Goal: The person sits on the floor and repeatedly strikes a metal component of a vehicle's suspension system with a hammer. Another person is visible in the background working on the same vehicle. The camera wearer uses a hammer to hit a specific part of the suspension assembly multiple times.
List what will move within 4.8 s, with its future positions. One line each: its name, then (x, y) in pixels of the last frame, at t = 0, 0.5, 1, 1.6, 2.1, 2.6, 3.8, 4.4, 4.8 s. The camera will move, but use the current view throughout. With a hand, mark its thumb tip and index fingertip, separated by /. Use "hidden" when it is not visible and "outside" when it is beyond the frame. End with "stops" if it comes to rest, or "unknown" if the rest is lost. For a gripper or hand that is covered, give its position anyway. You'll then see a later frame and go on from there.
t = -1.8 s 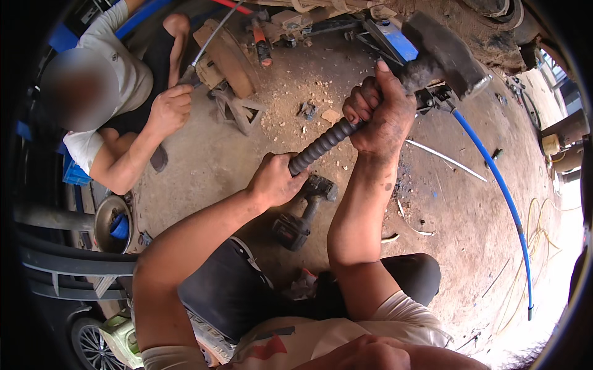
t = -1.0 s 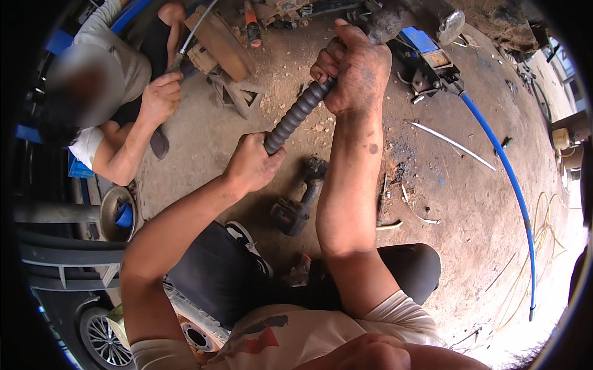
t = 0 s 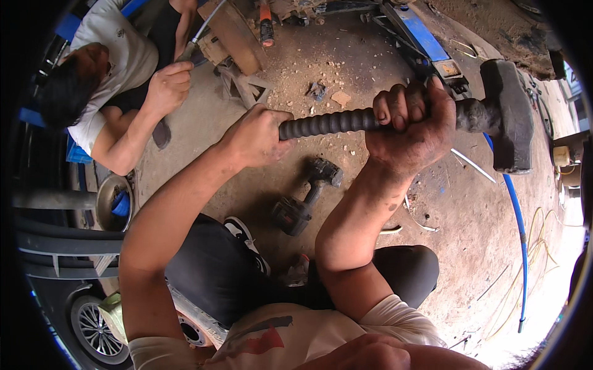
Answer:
sledgehammer with ribbed black handle: (371, 119) (362, 111) (376, 120) (356, 104) (334, 98) (339, 133) (325, 139) (343, 137) (352, 133)
left hand: (289, 140)/(283, 133) (286, 149)/(280, 148) (298, 145)/(288, 140) (283, 150)/(274, 152) (285, 163)/(273, 170) (292, 182)/(283, 186) (290, 187)/(278, 190) (301, 186)/(288, 185) (301, 182)/(291, 181)
right hand: (436, 80)/(428, 107) (418, 61)/(415, 83) (440, 78)/(436, 102) (404, 53)/(403, 72) (359, 34)/(360, 48) (370, 86)/(378, 100) (352, 98)/(358, 111) (383, 83)/(384, 99) (394, 76)/(393, 87)

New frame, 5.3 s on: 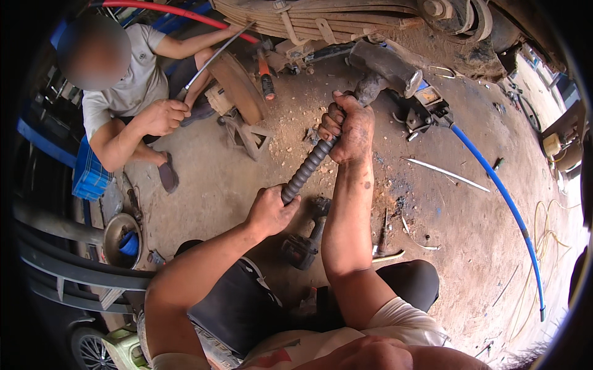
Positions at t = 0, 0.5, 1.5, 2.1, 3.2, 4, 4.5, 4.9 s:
sledgehammer with ribbed black handle: (324, 148) (293, 123) (282, 113) (281, 106) (284, 110) (303, 113) (299, 125) (309, 141)
left hand: (298, 198)/(288, 203) (275, 172)/(264, 181) (267, 157)/(259, 165) (257, 152)/(250, 154) (260, 156)/(253, 158) (255, 143)/(247, 139) (264, 165)/(256, 165) (281, 181)/(272, 184)
right hand: (339, 95)/(344, 106) (305, 79)/(307, 83) (291, 73)/(292, 78) (289, 71)/(292, 76) (296, 74)/(299, 81) (336, 84)/(332, 97) (318, 93)/(322, 103) (327, 108)/(332, 116)

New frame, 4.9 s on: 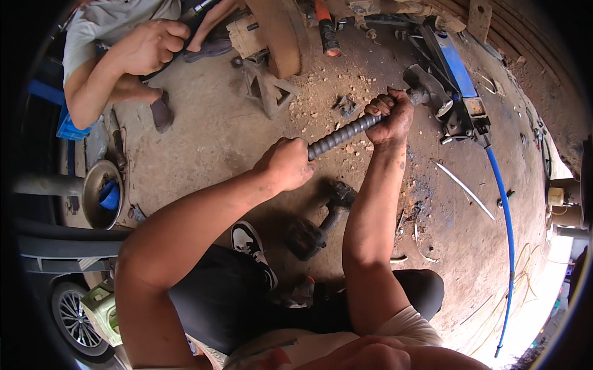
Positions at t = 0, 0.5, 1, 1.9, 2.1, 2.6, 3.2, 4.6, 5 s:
sledgehammer with ribbed black handle: (361, 124) (350, 160) (345, 174) (340, 176) (337, 181) (334, 186) (329, 189) stops
left hand: (312, 164)/(298, 164) (321, 192)/(313, 189) (318, 204)/(315, 202) (314, 206)/(309, 209) (311, 207)/(309, 209) (308, 212)/(304, 211) (304, 215)/(293, 214) (297, 217)/(295, 212) (298, 216)/(296, 212)
right hand: (393, 91)/(396, 103) (370, 129)/(375, 137) (359, 146)/(365, 154) (352, 151)/(356, 157) (349, 156)/(352, 161) (346, 162)/(352, 171) (340, 165)/(338, 169) stops

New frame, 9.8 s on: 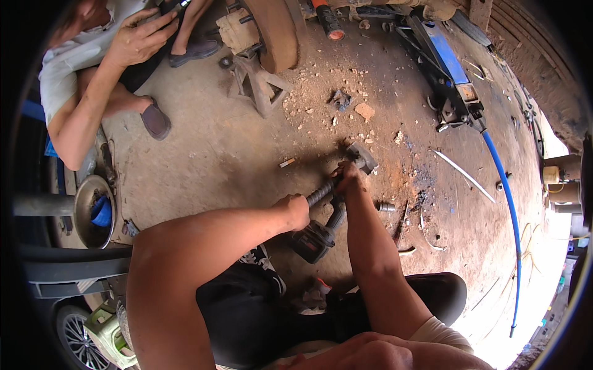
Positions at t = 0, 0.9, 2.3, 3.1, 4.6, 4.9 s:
sledgehammer with ribbed black handle: (328, 187) (255, 161) (202, 148) stops
right hand: (339, 162)/(335, 166) (291, 130)/(278, 129) (292, 184)/(289, 191) (295, 188)/(296, 195) (296, 195)/(300, 199) (295, 195)/(298, 199)

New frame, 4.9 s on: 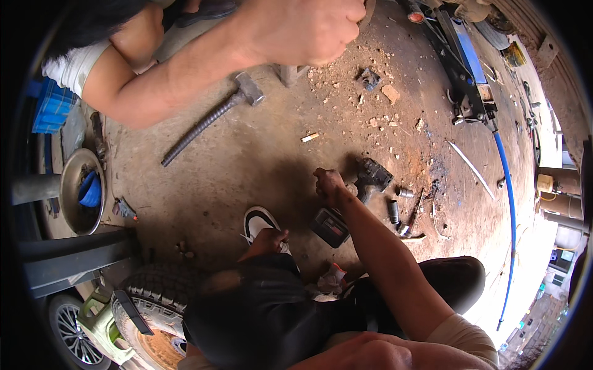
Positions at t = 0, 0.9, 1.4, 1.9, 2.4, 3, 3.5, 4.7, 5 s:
left hand: (287, 232)/(286, 243) (284, 234)/(282, 242) (282, 229)/(280, 240) stops
right hand: (314, 173)/(316, 177) (309, 175)/(306, 177) (310, 172)/(307, 176) (310, 172)/(310, 176) (309, 172)/(311, 178) (310, 171)/(314, 175) (310, 170)/(310, 175) (305, 174)/(304, 176) (309, 171)/(309, 175)

